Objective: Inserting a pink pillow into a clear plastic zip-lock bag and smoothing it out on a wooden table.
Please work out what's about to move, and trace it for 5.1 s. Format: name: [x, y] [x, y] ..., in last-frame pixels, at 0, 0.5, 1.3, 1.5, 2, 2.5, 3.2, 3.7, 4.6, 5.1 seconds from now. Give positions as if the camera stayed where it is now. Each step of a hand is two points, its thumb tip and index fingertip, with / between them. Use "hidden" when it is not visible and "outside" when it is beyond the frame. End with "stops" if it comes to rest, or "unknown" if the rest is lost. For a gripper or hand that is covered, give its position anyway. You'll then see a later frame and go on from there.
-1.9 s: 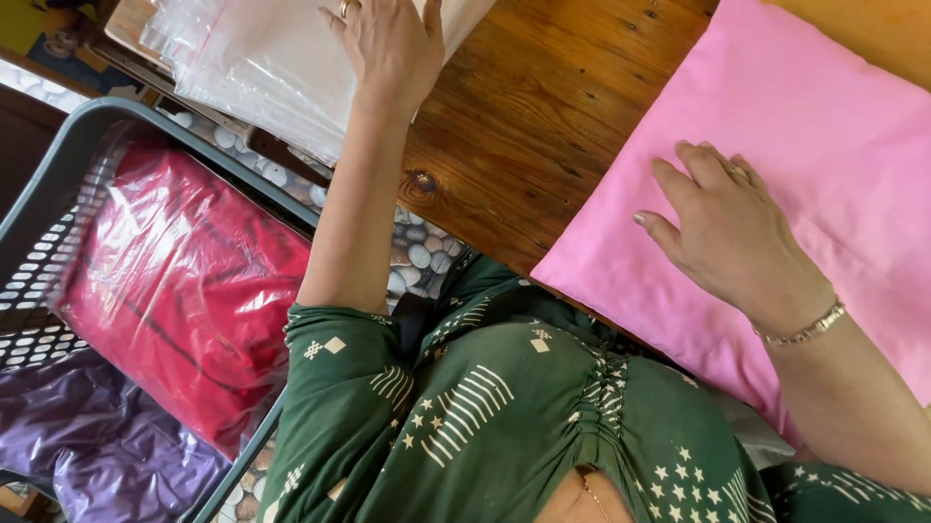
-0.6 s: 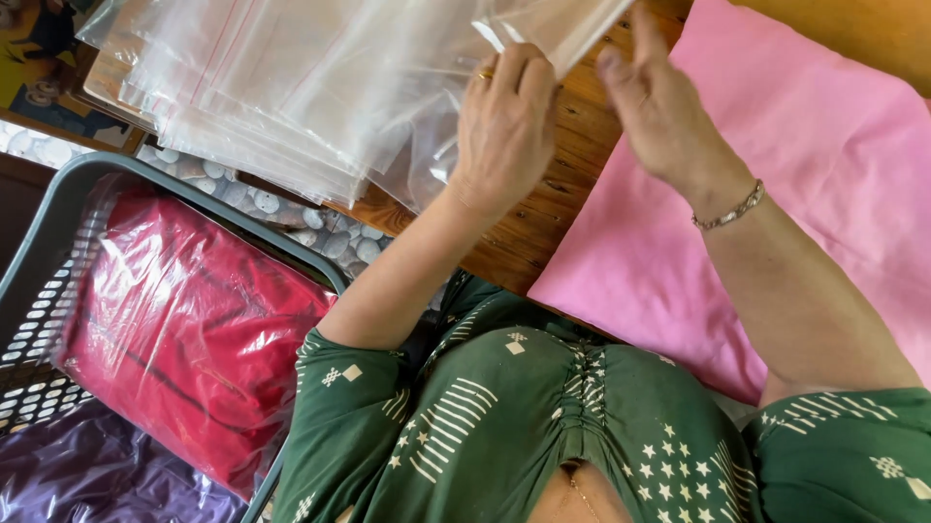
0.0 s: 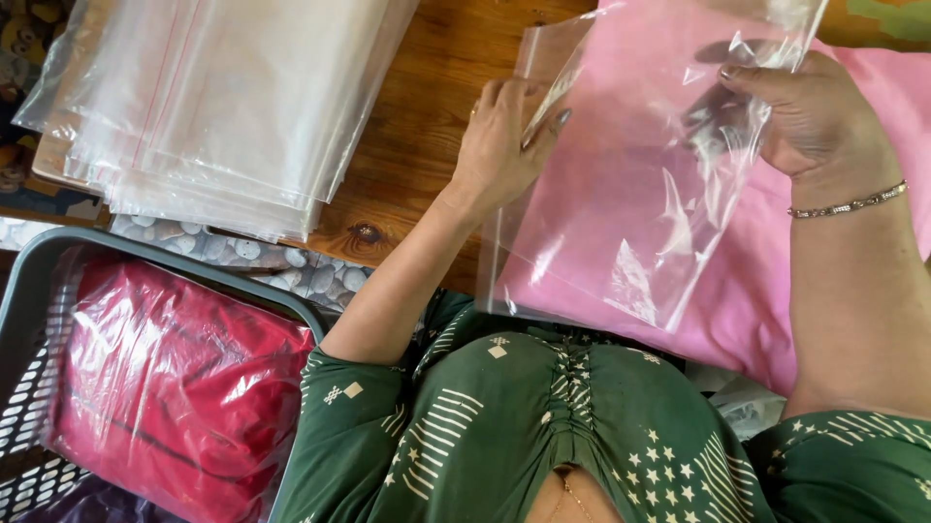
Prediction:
clear plastic zip-lock bag: [640, 167] [643, 191] [689, 178] [755, 166] [708, 136] [694, 129] [589, 114] [578, 97] [570, 102] [568, 103]
left hand: [564, 115]/[538, 88] [579, 152]/[531, 140] [693, 134]/[683, 74] [784, 144]/[820, 87] [690, 48]/[724, 34] [650, 39]/[673, 34] [742, 195]/[717, 130] [714, 180]/[698, 132] [714, 172]/[692, 140] [691, 168]/[685, 139]
right hand: [721, 75]/[700, 62] [719, 176]/[745, 120] [782, 87]/[773, 81] outside/[834, 64] [821, 122]/[709, 86] [752, 135]/[766, 130] [718, 136]/[727, 151] [690, 134]/[695, 148] [691, 145]/[689, 156] [696, 143]/[692, 154]

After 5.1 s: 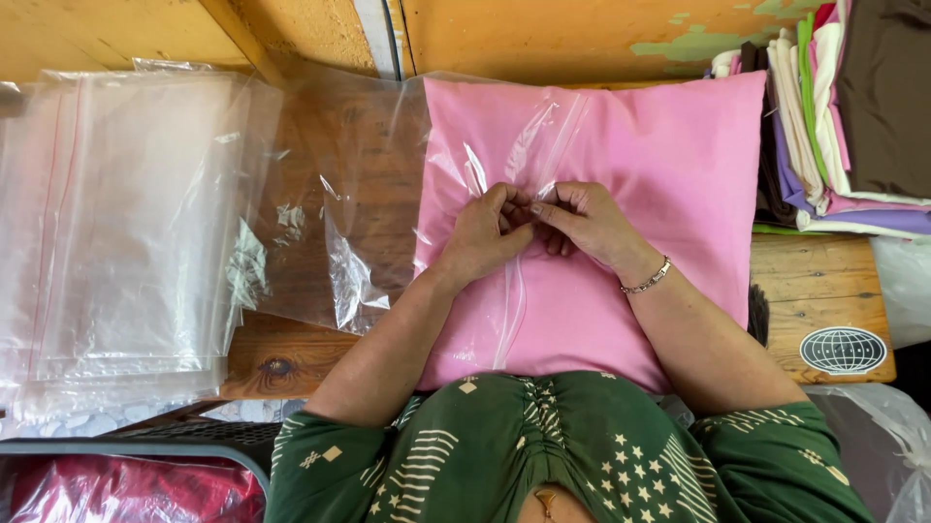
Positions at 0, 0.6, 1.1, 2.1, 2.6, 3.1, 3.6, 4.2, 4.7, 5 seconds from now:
pink pillow: [589, 232] [589, 232] [589, 232] [589, 232] [589, 232] [589, 232] [589, 232] [586, 234] [586, 237] [573, 266]
clear plastic zip-lock bag: [407, 211] [406, 210] [406, 210] [406, 204] [403, 204] [403, 208] [399, 206] [401, 203] [387, 207] [375, 210]
left hand: [537, 229]/[528, 204] [536, 222]/[522, 198] [520, 222]/[518, 208] [531, 229]/[505, 164] [523, 207]/[519, 164] [523, 212]/[519, 169] [529, 217]/[515, 168] [506, 215]/[519, 172] [449, 179]/[463, 132] [438, 177]/[448, 125]
right hand: [532, 209]/[535, 217] [534, 214]/[537, 218] [535, 214]/[533, 217] [537, 208]/[539, 210] [538, 190]/[531, 193] [542, 204]/[532, 205] [527, 212]/[524, 218] [555, 169]/[557, 118] [575, 154]/[573, 137] [573, 216]/[575, 182]

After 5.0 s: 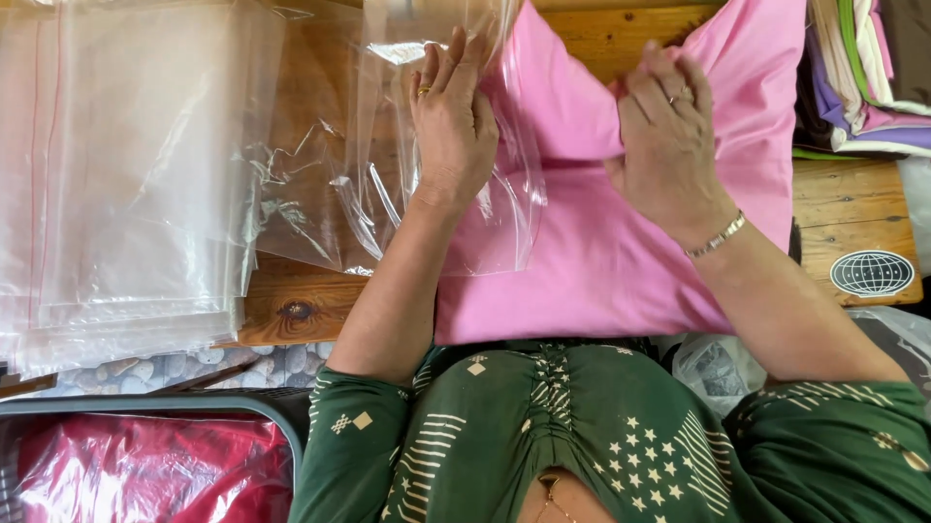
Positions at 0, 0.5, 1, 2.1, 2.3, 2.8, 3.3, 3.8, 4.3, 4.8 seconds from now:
pink pillow: [618, 182] [629, 229] [638, 219] [670, 161] [658, 161] [673, 160] [638, 162] [634, 149] [639, 147] [619, 173]
clear plastic zip-lock bag: [400, 138] [390, 132] [390, 139] [390, 151] [384, 146] [409, 141] [421, 140] stops
left hand: [467, 99]/[480, 36] [480, 102]/[500, 49] [476, 91]/[484, 53] [484, 98]/[489, 83] [453, 68]/[458, 60] [522, 116]/[545, 78] [565, 136]/[584, 108] [560, 159]/[601, 116] [548, 146]/[589, 114] [518, 147]/[536, 95]
right hand: [615, 131]/[619, 92] [590, 334]/[588, 207] [596, 258]/[599, 222] [722, 125]/[693, 118] [675, 138]/[653, 138] [642, 145]/[626, 138] [574, 139]/[584, 164] [596, 116]/[614, 75] [605, 74]/[595, 89] [567, 130]/[566, 66]

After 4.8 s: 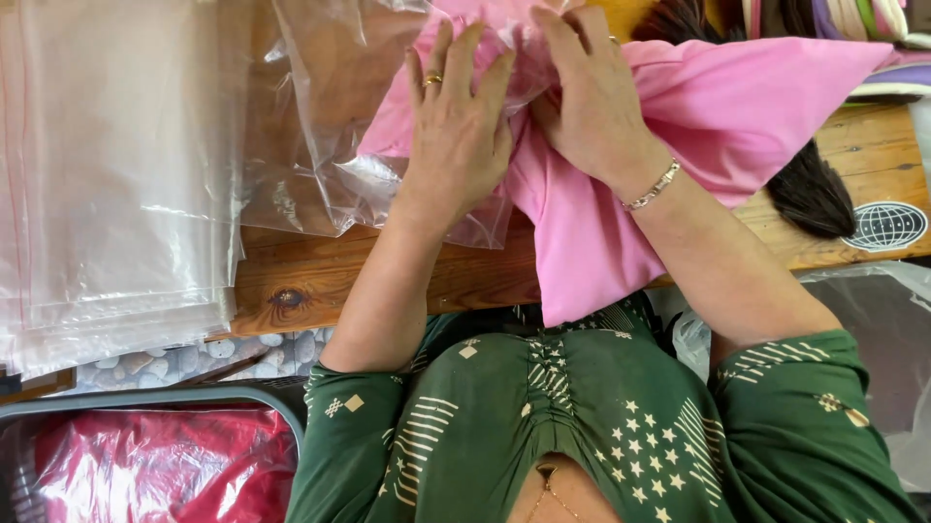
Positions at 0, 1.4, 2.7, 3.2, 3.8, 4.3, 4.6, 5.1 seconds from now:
pink pillow: [604, 131] [568, 105] [601, 94] [617, 94] [589, 98] [564, 103] [552, 110] [540, 109]
clear plastic zip-lock bag: [393, 102] [426, 81] [452, 89] [458, 83] [446, 102] [432, 104] [439, 107] [435, 112]
left hand: [494, 110]/[509, 51] [584, 121]/[600, 62] [622, 204]/[593, 189] [629, 89]/[609, 16] [670, 100]/[659, 8] [636, 106]/[599, 12] [640, 118]/[579, 16] [629, 91]/outside
right hand: [544, 87]/[536, 15] [596, 147]/[636, 61] [645, 77]/[649, 2] [627, 174]/[719, 19] [657, 110]/[668, 135] [642, 134]/[670, 74] [662, 106]/[762, 20] [651, 106]/[700, 87]

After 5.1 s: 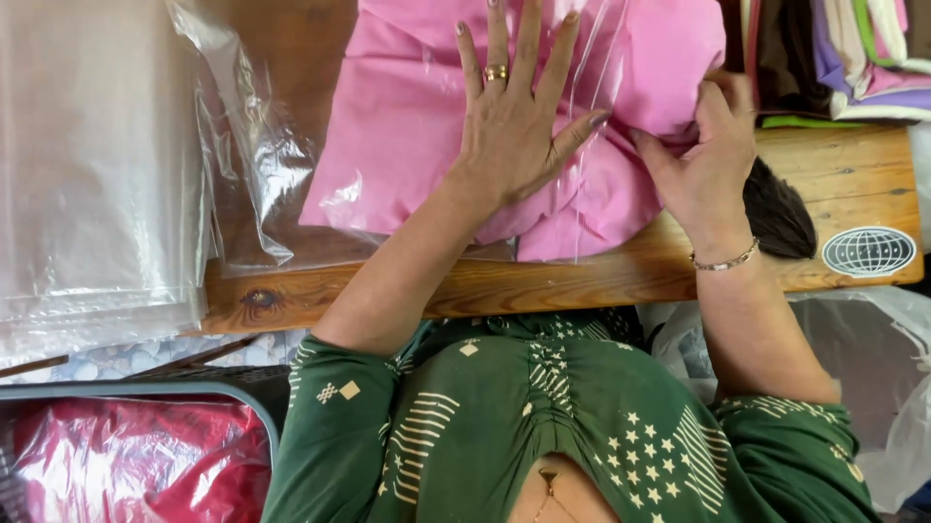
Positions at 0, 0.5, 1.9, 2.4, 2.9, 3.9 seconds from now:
pink pillow: [516, 123] [480, 131] [432, 108] [390, 117] [429, 111] [535, 105]
clear plastic zip-lock bag: [407, 123] [415, 123] [418, 108] [411, 118] [436, 119] [571, 112]
left hand: [605, 113]/[568, 12] [580, 98]/[560, 8] [591, 93]/outside [616, 136]/[601, 45] [602, 116]/[582, 33] [635, 167]/[609, 38]
right hand: [631, 126]/[680, 110] [595, 227]/[599, 160] [569, 101]/[596, 76] [543, 118]/[550, 76] [672, 22]/[694, 23] [689, 72]/[703, 11]

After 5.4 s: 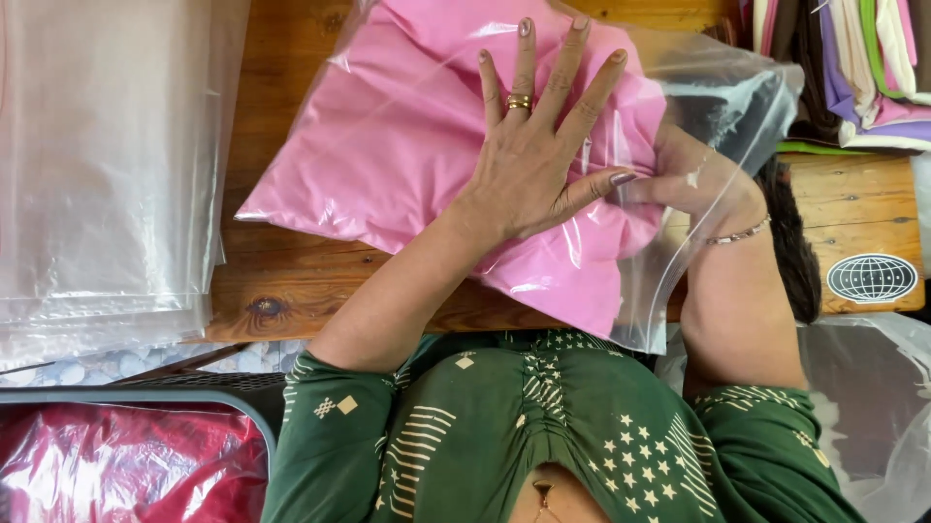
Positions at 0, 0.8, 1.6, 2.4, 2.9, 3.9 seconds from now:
pink pillow: [473, 153] [486, 169] [507, 163] [507, 159] [526, 157] [519, 165]
clear plastic zip-lock bag: [516, 160] [529, 175] [543, 169] [550, 161] [562, 165] [562, 171]
left hand: [628, 176]/[613, 59] [643, 198]/[628, 71] [614, 137]/[575, 33] [640, 170]/[604, 61] [635, 184]/[605, 76] [611, 161]/[581, 61]
right hand: [619, 195]/[604, 148] [686, 103]/[731, 71] [637, 86]/[663, 69] [664, 105]/[664, 112] [731, 88]/[687, 55] [631, 123]/[671, 144]

